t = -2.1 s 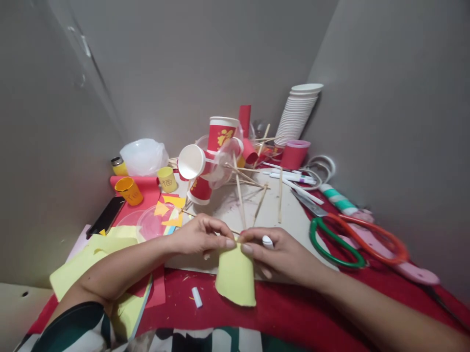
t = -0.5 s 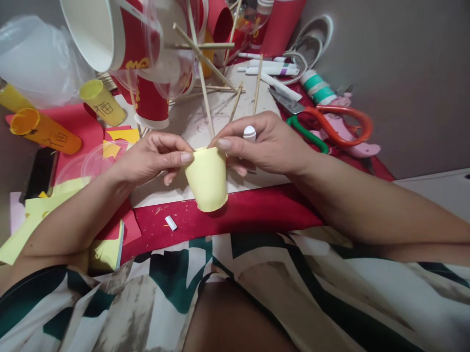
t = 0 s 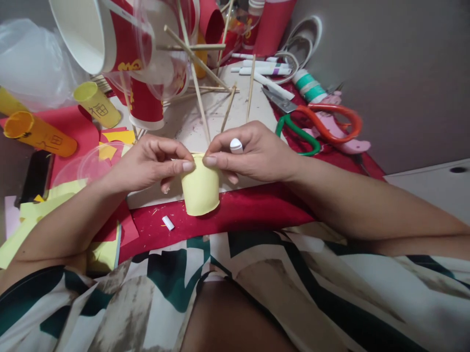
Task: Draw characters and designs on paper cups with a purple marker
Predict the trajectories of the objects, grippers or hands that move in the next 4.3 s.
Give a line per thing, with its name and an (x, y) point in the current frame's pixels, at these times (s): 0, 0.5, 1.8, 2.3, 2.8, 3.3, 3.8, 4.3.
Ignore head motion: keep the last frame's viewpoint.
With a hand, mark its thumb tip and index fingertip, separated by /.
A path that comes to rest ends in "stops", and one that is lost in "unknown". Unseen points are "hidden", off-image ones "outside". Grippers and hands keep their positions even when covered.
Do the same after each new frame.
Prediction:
plain pale yellow paper cup: (201, 186) (201, 183) (201, 163) (193, 157) (192, 159) (194, 157) (197, 154) (192, 158)
purple marker with white barrel: (236, 146) (238, 139) (243, 122) (245, 123) (237, 127) (236, 123) (244, 120) (240, 130)
left hand: (202, 169)/(194, 171) (193, 162)/(196, 155) (185, 143)/(187, 132) (188, 152)/(208, 144) (190, 156)/(206, 147) (198, 175)/(209, 141) (200, 183)/(202, 146) (205, 188)/(205, 145)
right hand: (198, 162)/(210, 169) (201, 161)/(212, 164) (207, 132)/(218, 146) (208, 117)/(214, 143) (196, 140)/(210, 147) (198, 129)/(200, 145) (200, 133)/(203, 134) (198, 147)/(207, 150)

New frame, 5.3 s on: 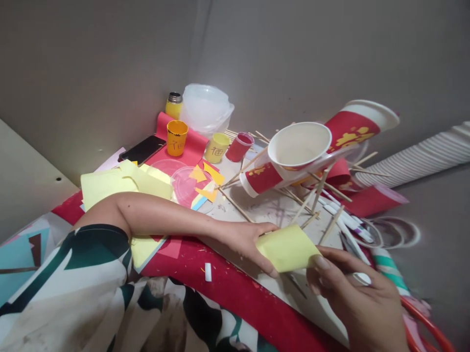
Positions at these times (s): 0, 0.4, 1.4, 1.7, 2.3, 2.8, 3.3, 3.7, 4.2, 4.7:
plain pale yellow paper cup: (289, 249) (299, 249) (302, 251) (296, 244) (291, 248) (291, 245) stops
purple marker with white barrel: (361, 280) (386, 285) (400, 288) (418, 283) (360, 271) (366, 267) stops
left hand: (275, 288)/(285, 241) (282, 282)/(285, 243) (310, 279)/(306, 248) (307, 268)/(305, 246) (294, 269)/(295, 245) (295, 277)/(293, 242) stops
right hand: (309, 253)/(305, 251) (324, 254)/(324, 251) (347, 253)/(320, 242) (368, 244)/(347, 233) (316, 247)/(306, 246) (320, 244)/(311, 245) (325, 242)/(309, 242) (325, 242)/(311, 243) (321, 243)/(309, 243) (321, 242)/(306, 239)

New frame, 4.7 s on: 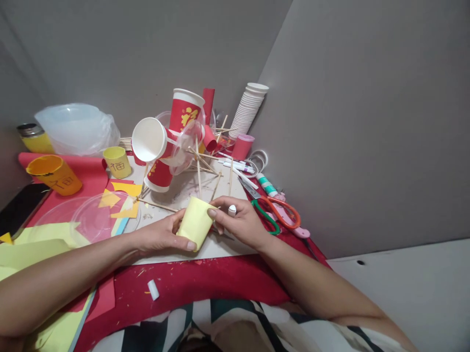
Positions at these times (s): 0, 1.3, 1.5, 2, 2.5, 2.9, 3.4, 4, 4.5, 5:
purple marker with white barrel: (232, 210) (237, 210) (252, 205) (259, 215) (239, 198) (253, 214) (256, 220) (245, 234) (251, 211) (240, 212)
left hand: (201, 250)/(205, 217) (203, 245)/(207, 216) (202, 243)/(208, 214) (200, 239)/(208, 213) (200, 239)/(208, 216) (199, 239)/(208, 217) (198, 239)/(207, 217) (200, 240)/(206, 217) (201, 242)/(208, 216) (194, 248)/(213, 227)
right hand: (204, 214)/(205, 213) (212, 205)/(207, 208) (233, 193)/(220, 197) (306, 184)/(251, 200) (274, 193)/(242, 195) (234, 216)/(242, 211) (233, 219)/(235, 211) (224, 232)/(219, 223) (235, 207)/(233, 189) (221, 207)/(216, 191)

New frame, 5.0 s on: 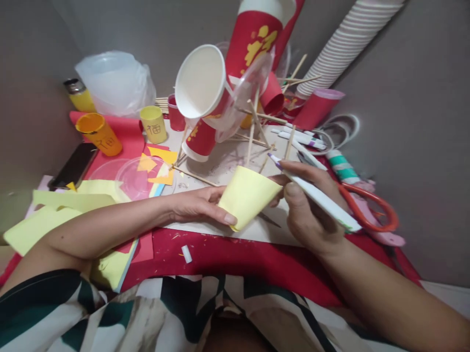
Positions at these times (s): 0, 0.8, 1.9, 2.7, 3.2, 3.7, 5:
plain pale yellow paper cup: (248, 198) (246, 207) (248, 203) (252, 200) (248, 195) (246, 201) (239, 215)
purple marker with white barrel: (316, 195) (299, 210) (306, 204) (303, 202) (360, 211) (315, 203) (304, 229)
left hand: (239, 227)/(259, 205) (242, 234)/(254, 202) (243, 227)/(256, 205) (252, 233)/(250, 186) (246, 227)/(256, 192) (237, 227)/(258, 203) (244, 254)/(252, 196)
right hand: (282, 184)/(278, 162) (263, 196)/(257, 179) (269, 195)/(266, 173) (270, 192)/(272, 169) (311, 198)/(306, 164) (277, 195)/(280, 175) (259, 209)/(263, 201)

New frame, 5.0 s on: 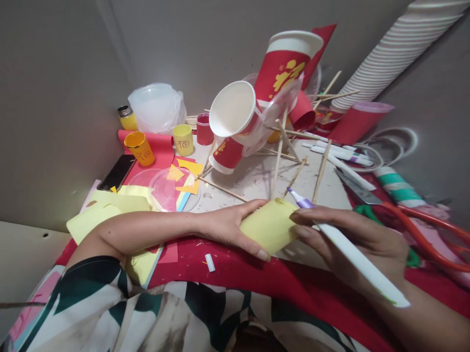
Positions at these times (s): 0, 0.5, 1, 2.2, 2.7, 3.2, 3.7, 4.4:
plain pale yellow paper cup: (269, 227) (269, 222) (269, 213) (279, 205) (287, 199) (285, 197) (280, 199) (277, 206)
purple marker with white barrel: (345, 246) (346, 249) (371, 226) (354, 221) (389, 213) (392, 204) (355, 202) (342, 207)
left hand: (275, 267)/(283, 210) (271, 263)/(280, 207) (272, 244)/(280, 213) (276, 240)/(270, 188) (278, 232)/(281, 200) (273, 227)/(286, 210) (272, 229)/(282, 210) (271, 243)/(282, 206)
right hand: (292, 223)/(296, 213) (293, 223)/(302, 210) (311, 208)/(338, 188) (300, 203)/(315, 187) (344, 196)/(348, 173) (352, 192)/(355, 169) (317, 200)/(320, 169) (294, 205)/(309, 178)

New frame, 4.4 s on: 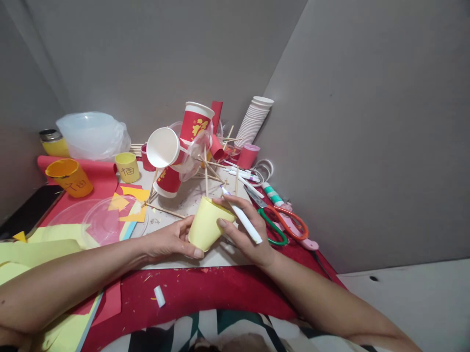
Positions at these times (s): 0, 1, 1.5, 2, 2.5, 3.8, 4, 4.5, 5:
plain pale yellow paper cup: (209, 224) (208, 225) (207, 221) (208, 222) (209, 224) (203, 226) (204, 229) (209, 237) (204, 226)
purple marker with white barrel: (243, 217) (246, 219) (244, 218) (244, 224) (250, 218) (243, 222) (243, 223) (246, 231) (261, 218)
left hand: (207, 258)/(215, 223) (208, 253)/(215, 226) (205, 243)/(216, 226) (209, 248)/(218, 224) (207, 246)/(218, 233) (203, 244)/(217, 232) (201, 245)/(214, 235) (207, 260)/(221, 230) (206, 249)/(215, 223)
right hand: (219, 221)/(223, 199) (223, 220)/(228, 197) (223, 217)/(224, 197) (224, 218)/(223, 205) (232, 214)/(229, 200) (225, 219)/(225, 202) (224, 220)/(224, 202) (225, 221)/(220, 211) (242, 213)/(235, 194)

